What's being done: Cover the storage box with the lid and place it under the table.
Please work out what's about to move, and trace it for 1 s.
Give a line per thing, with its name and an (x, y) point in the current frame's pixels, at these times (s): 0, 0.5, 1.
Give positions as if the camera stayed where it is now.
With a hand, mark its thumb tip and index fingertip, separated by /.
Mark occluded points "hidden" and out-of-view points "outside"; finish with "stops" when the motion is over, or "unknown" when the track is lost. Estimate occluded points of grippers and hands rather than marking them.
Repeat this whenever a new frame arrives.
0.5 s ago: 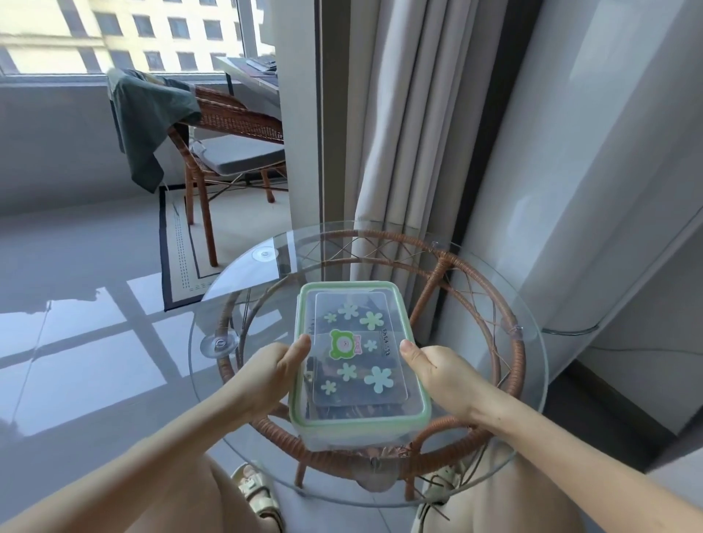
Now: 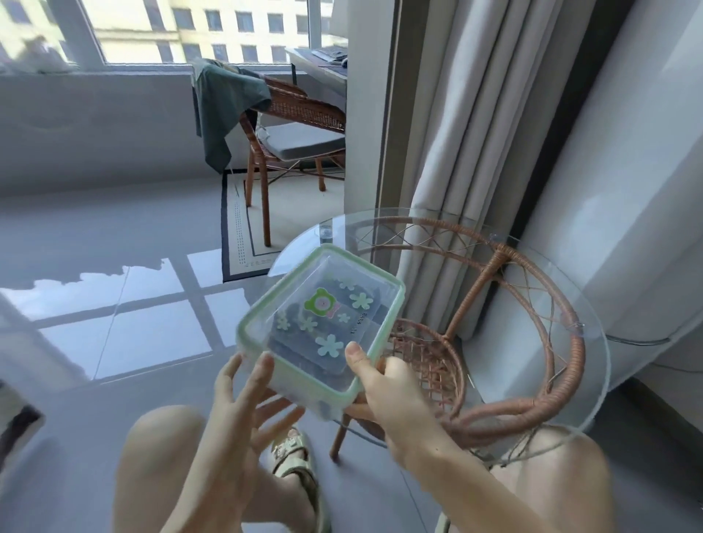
clear storage box with green-rimmed floral lid: (322, 324) (165, 314) (271, 348)
left hand: (278, 360)/(260, 340) (114, 351)/(124, 344) (240, 350)/(226, 353)
right hand: (343, 344)/(342, 370) (362, 300)/(375, 297) (425, 313)/(432, 295)

